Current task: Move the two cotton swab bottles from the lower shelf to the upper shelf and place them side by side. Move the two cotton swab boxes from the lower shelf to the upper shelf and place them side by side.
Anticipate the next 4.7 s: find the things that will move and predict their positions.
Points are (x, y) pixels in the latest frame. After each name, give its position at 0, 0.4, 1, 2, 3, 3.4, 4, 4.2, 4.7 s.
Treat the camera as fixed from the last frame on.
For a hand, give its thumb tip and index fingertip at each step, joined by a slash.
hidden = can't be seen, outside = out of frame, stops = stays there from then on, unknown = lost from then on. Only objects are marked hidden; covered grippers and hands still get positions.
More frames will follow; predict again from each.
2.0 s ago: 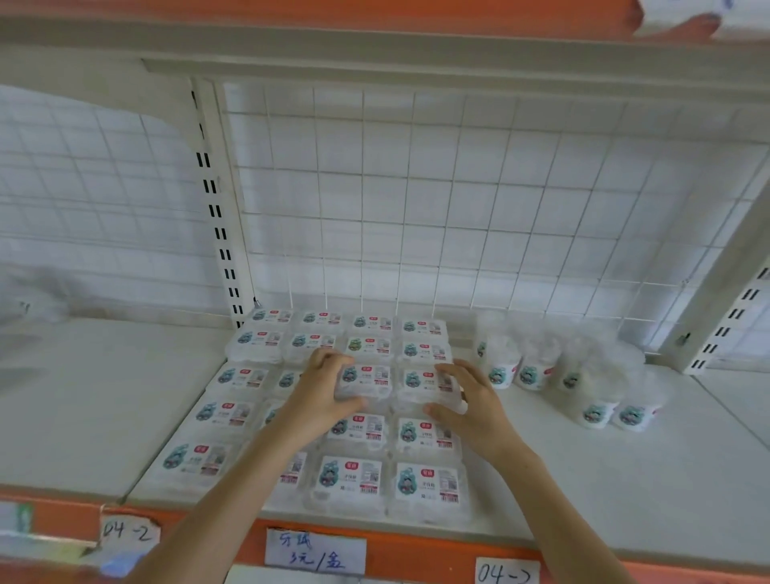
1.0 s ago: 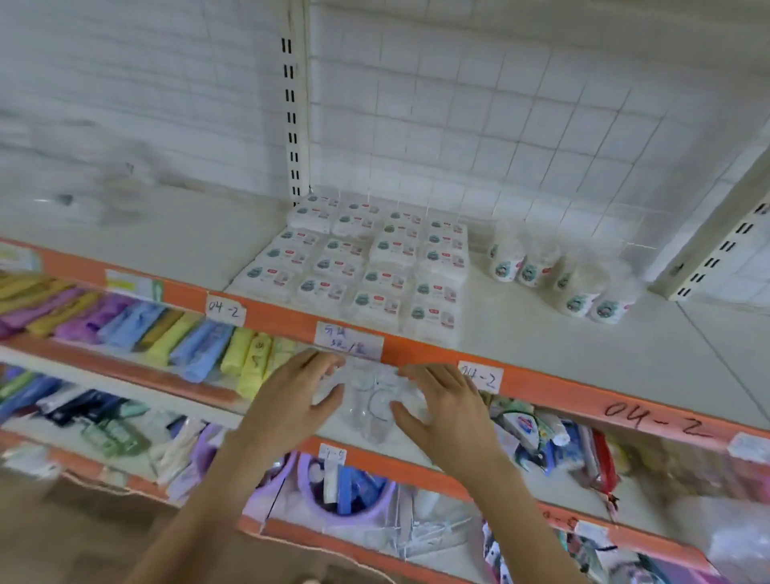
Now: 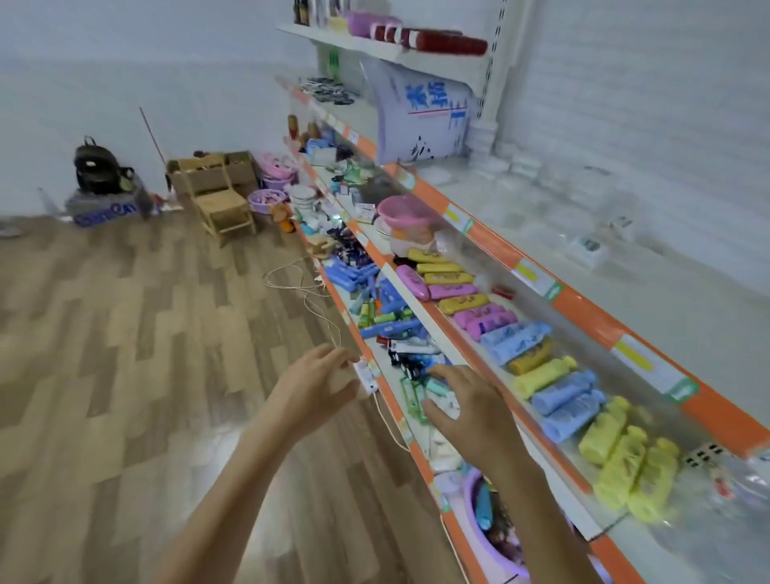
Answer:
clear plastic swab box with label: hidden hidden (500, 148) (512, 171) (498, 170) (498, 181) (516, 170) (517, 198) (504, 310)
clear plastic swab box with label: hidden hidden (523, 163) (526, 179) (519, 180) (519, 185) (523, 178) (516, 212) (468, 338)
left hand: (358, 380)/(360, 359) (366, 292)/(372, 274) (453, 180)/(460, 170) (509, 179)/(517, 180) (495, 185)/(514, 176) (490, 194)/(511, 180) (504, 182)/(532, 157) (500, 204)/(538, 193) (479, 301)/(541, 325)
right hand: (422, 395)/(425, 368) (419, 303)/(422, 285) (493, 196)/(497, 184) (523, 198)/(535, 187) (508, 195)/(538, 183) (511, 199)/(536, 189) (511, 198)/(547, 184) (503, 231)/(546, 220) (453, 349)/(513, 368)

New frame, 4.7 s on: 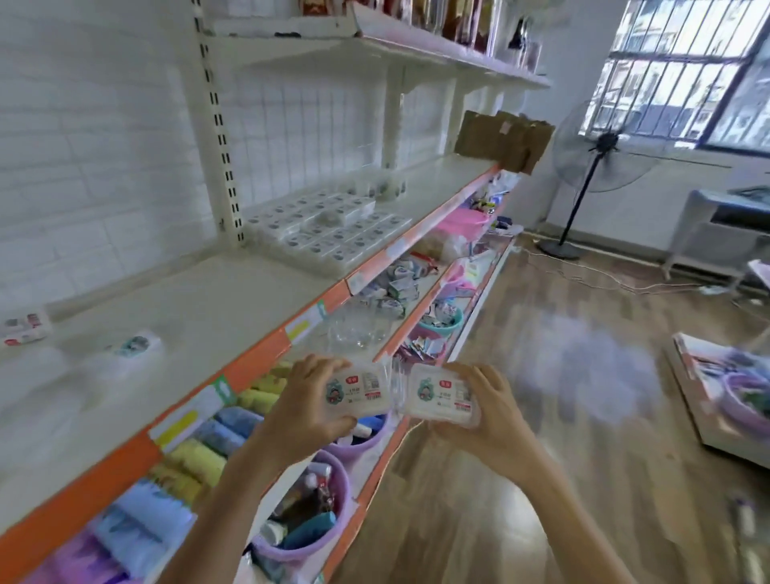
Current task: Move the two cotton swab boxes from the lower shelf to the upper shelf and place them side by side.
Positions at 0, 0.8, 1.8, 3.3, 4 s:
clear plastic swab box with label: (357, 390) (436, 259) (334, 214) (310, 225) (341, 208)
clear plastic swab box with label: (442, 395) (486, 276) (365, 196) (329, 216) (360, 200)
left hand: (358, 417)/(351, 362) (452, 268)/(428, 250) (339, 227)/(311, 209) (313, 240)/(286, 226) (363, 240)/(350, 227)
right hand: (431, 426)/(438, 362) (477, 299)/(481, 265) (366, 212)/(347, 189) (332, 223)/(317, 216) (388, 219)/(371, 214)

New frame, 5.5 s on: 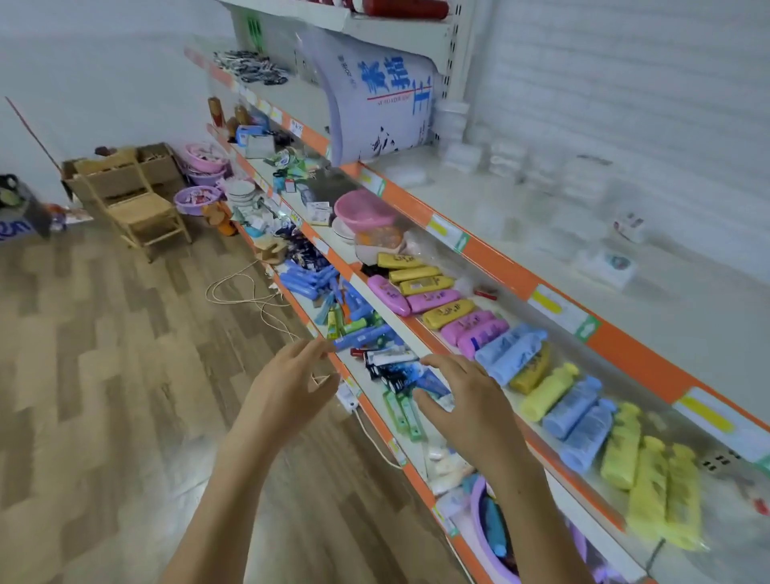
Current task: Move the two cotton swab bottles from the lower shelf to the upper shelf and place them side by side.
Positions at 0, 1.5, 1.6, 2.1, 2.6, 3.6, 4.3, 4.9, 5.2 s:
clear plastic swab box with label: hidden (458, 161) (458, 162) (455, 147) (451, 164) (450, 162) (464, 182) (469, 399) (500, 528)
clear plastic swab box with label: hidden (466, 152) (465, 152) (476, 151) (478, 176) (473, 171) (486, 208) (434, 471) outside
left hand: (335, 373)/(337, 347) (450, 170)/(462, 146) (452, 173)/(465, 150) (453, 144)/(457, 152) (451, 147)/(446, 165) (448, 172)/(459, 153) (448, 195)/(483, 176) (444, 402)/(508, 394) (466, 520)/(542, 536)
right hand: (414, 385)/(417, 354) (458, 166)/(473, 147) (459, 163)/(472, 149) (491, 149)/(486, 143) (491, 170)/(491, 173) (460, 179)/(488, 163) (470, 222)/(511, 199) (416, 448)/(484, 502) outside

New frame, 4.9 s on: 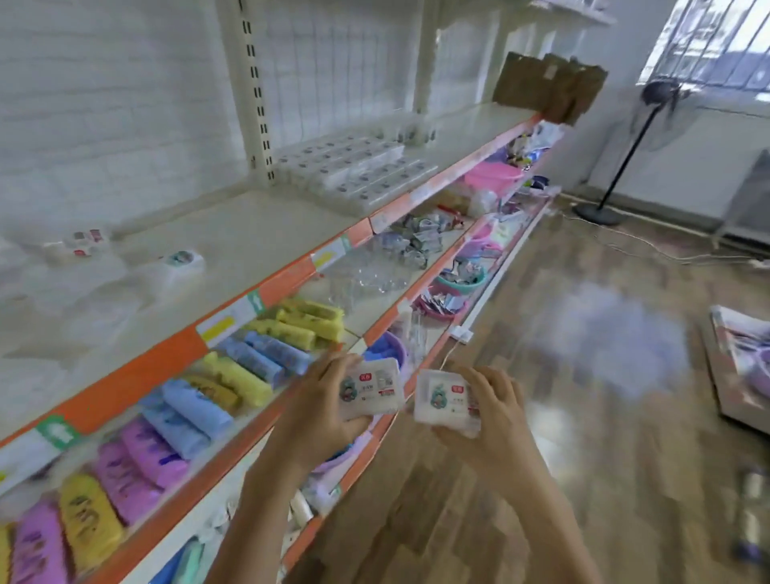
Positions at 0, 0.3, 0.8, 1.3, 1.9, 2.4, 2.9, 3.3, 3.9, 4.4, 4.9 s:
clear plastic swab box with label: (369, 388) (445, 367) (463, 247) (450, 173) (418, 145) (401, 151) (404, 150) (404, 151) (429, 131) hidden hidden
clear plastic swab box with label: (449, 401) (516, 390) (518, 259) (499, 193) (444, 140) (414, 149) (416, 146) (417, 145) (440, 128) hidden hidden
left hand: (372, 413)/(362, 353) (445, 392)/(443, 342) (468, 258)/(458, 225) (461, 182)/(439, 166) (426, 154)/(396, 146) (401, 163)/(378, 149) (400, 163)/(380, 153) (399, 168)/(378, 154) (433, 192)/(421, 185) (496, 319)/(486, 323) (483, 420)/(471, 439)
right hand: (429, 427)/(452, 366) (495, 410)/(520, 359) (504, 275)/(522, 243) (489, 214)/(495, 181) (439, 158)/(429, 137) (415, 160)/(404, 142) (415, 160)/(403, 143) (415, 160)/(403, 145) (448, 158)/(432, 158) (482, 281)/(466, 286) (453, 362)/(429, 371)

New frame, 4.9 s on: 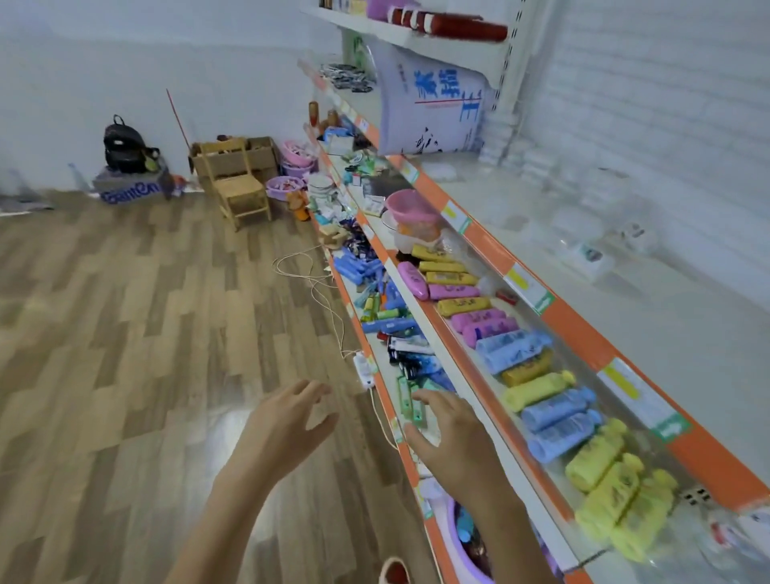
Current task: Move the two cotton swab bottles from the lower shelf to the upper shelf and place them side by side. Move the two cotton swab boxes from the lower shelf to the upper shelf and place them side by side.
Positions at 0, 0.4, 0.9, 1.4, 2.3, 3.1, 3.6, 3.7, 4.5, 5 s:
clear plastic swab box with label: hidden hidden (542, 156) (542, 156) (506, 159) (498, 168) (502, 166) (501, 161) (476, 248) (454, 412)
clear plastic swab box with label: hidden hidden (574, 174) (574, 174) (537, 180) (527, 198) (529, 189) (529, 184) (456, 312) (370, 463)
left hand: (338, 411)/(334, 387) (380, 264)/(375, 247) (448, 172)/(449, 172) (511, 155)/(524, 142) (502, 161)/(510, 160) (488, 174)/(511, 174) (491, 175)/(514, 161) (489, 171)/(514, 154) (458, 249)/(499, 249) (439, 409)/(484, 405)
right hand: (403, 419)/(406, 386) (422, 260)/(430, 238) (474, 172)/(482, 159) (550, 162)/(572, 151) (539, 171)/(543, 164) (511, 195)/(540, 190) (516, 190)/(544, 173) (516, 186)/(543, 168) (438, 305)/(483, 299) (356, 423)/(392, 478)

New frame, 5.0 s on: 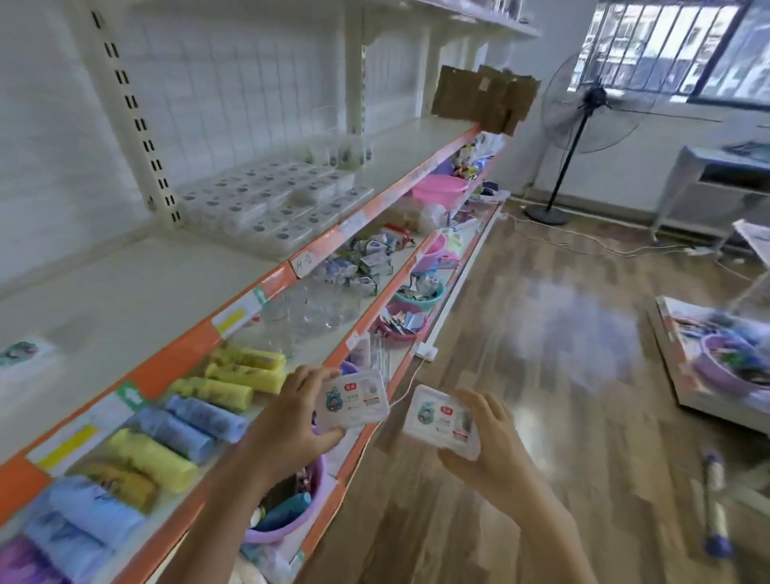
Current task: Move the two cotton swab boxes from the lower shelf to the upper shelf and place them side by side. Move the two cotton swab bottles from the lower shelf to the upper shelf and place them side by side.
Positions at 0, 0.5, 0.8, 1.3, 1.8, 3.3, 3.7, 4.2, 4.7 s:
clear plastic swab box with label: (351, 400) (379, 274) (357, 214) (286, 178) (276, 195) (290, 167) hidden hidden hidden
clear plastic swab box with label: (443, 420) (445, 295) (417, 230) (324, 175) (302, 189) (323, 171) hidden hidden hidden
left hand: (344, 427)/(342, 371) (381, 293)/(371, 258) (365, 228)/(348, 201) (282, 207)/(272, 172) (271, 224)/(242, 201) (282, 214)/(251, 222) (366, 343)/(348, 369) (329, 551)/outside outside
right hand: (432, 454)/(442, 392) (442, 310)/(443, 273) (415, 243)/(415, 211) (330, 191)/(312, 167) (302, 200)/(277, 178) (305, 194)/(286, 197) (352, 301)/(336, 313) (302, 462)/(268, 484) outside

